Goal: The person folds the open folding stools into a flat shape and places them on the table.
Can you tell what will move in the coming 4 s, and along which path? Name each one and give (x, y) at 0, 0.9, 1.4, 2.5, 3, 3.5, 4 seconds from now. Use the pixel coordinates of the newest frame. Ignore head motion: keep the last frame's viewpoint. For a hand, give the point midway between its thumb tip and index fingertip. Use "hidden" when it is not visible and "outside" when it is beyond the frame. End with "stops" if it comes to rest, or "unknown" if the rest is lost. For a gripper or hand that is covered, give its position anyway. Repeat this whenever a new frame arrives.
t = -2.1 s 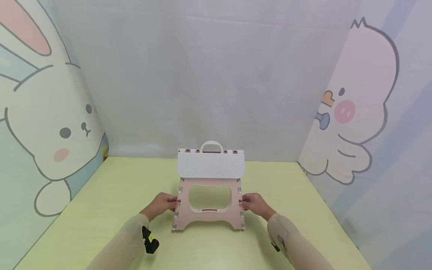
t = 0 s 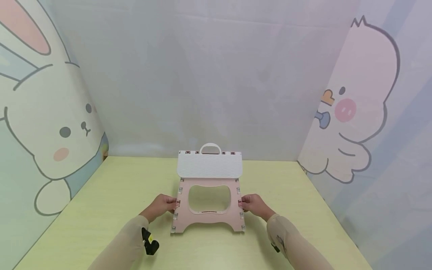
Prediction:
pink and white folding stool: (209, 190) (210, 192) (211, 193) (210, 196) (210, 198) (210, 200) (209, 201)
left hand: (178, 208) (179, 209) (179, 211) (178, 215) (178, 217) (177, 218) (177, 220)
right hand: (239, 208) (240, 210) (241, 211) (240, 214) (240, 216) stops

